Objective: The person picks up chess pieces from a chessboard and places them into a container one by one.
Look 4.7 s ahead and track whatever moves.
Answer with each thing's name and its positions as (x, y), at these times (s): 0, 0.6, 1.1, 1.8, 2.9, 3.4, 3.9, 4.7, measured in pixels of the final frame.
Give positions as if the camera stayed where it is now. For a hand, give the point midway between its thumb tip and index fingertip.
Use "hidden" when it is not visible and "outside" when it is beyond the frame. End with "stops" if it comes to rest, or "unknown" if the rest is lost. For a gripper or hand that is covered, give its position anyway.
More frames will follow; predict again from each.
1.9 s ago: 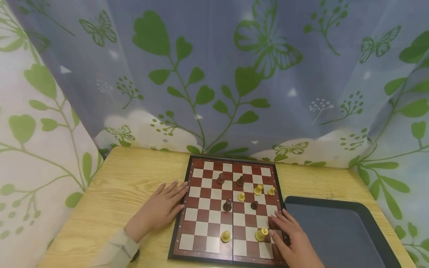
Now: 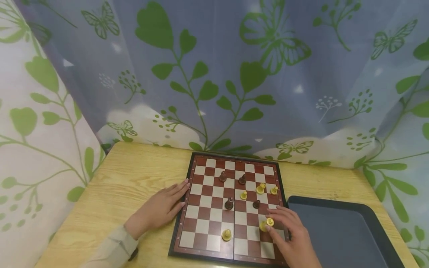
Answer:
tall cream chess king: (266, 224) (273, 223) (282, 225) (287, 226) (308, 220) (318, 223) (332, 227) (341, 230)
right hand: (264, 217) (269, 215) (277, 217) (283, 218) (302, 210) (311, 213) (327, 216) (337, 219)

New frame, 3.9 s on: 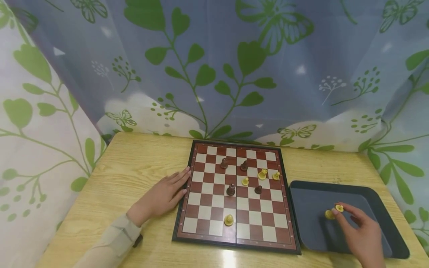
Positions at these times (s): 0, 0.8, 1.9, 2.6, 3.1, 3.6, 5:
tall cream chess king: (334, 212) (343, 215) (355, 244) stops
right hand: (329, 201) (340, 204) (343, 203) (305, 204) (255, 213) (231, 214) (236, 213)

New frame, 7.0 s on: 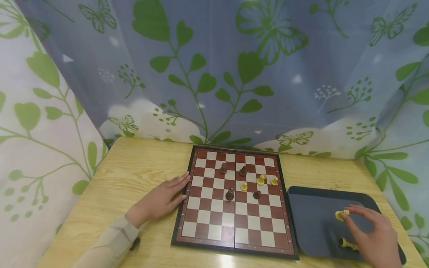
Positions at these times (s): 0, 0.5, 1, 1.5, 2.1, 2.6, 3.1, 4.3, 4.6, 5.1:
cream chess bishop: (342, 214) (347, 219) (352, 222) (348, 242) stops
cream chess pawn: (274, 182) (274, 182) (274, 182) (274, 182) (274, 182) (274, 182) (274, 182) (274, 179) (282, 179) (302, 196)
right hand: (336, 208) (344, 211) (350, 214) (349, 211) (299, 196) (276, 181) (273, 179) (272, 174) (278, 175) (297, 192)

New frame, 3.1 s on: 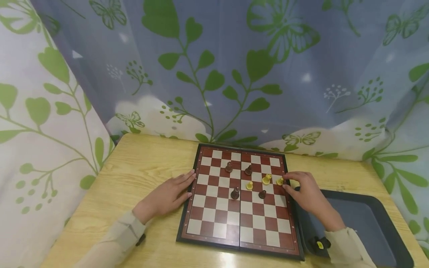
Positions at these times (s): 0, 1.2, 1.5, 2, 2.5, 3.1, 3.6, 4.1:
cream chess pawn: (280, 181) (280, 179) (288, 179) (309, 197) (324, 205) (337, 217) (343, 225) (345, 228)
right hand: (279, 179) (278, 174) (284, 175) (303, 193) (316, 199) (329, 211) (335, 217) (337, 220)

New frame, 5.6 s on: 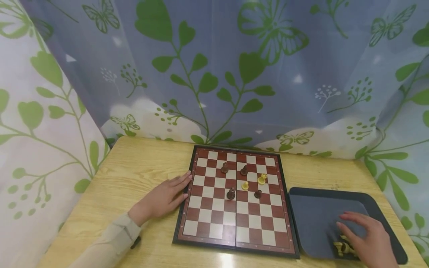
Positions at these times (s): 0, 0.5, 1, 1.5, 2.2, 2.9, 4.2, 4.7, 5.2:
dark brown chess pawn: (257, 194) (257, 194) (257, 194) (257, 197) (270, 201) (278, 208) (310, 214) (316, 216) (324, 220)
right hand: (330, 215) (276, 199) (258, 194) (254, 193) (267, 196) (276, 204) (307, 205) (311, 208) (319, 212)

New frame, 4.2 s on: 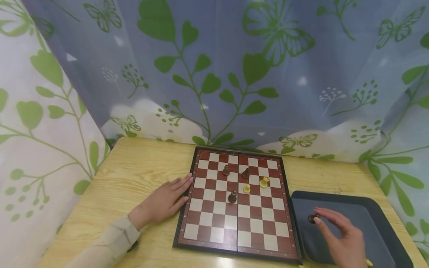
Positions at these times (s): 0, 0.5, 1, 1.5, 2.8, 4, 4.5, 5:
dark brown chess pawn: (313, 218) (320, 220) (327, 224) (336, 231) (357, 235) (349, 204) stops
right hand: (310, 209) (314, 212) (322, 216) (330, 221) (354, 227) (282, 183) (261, 179) (259, 181)

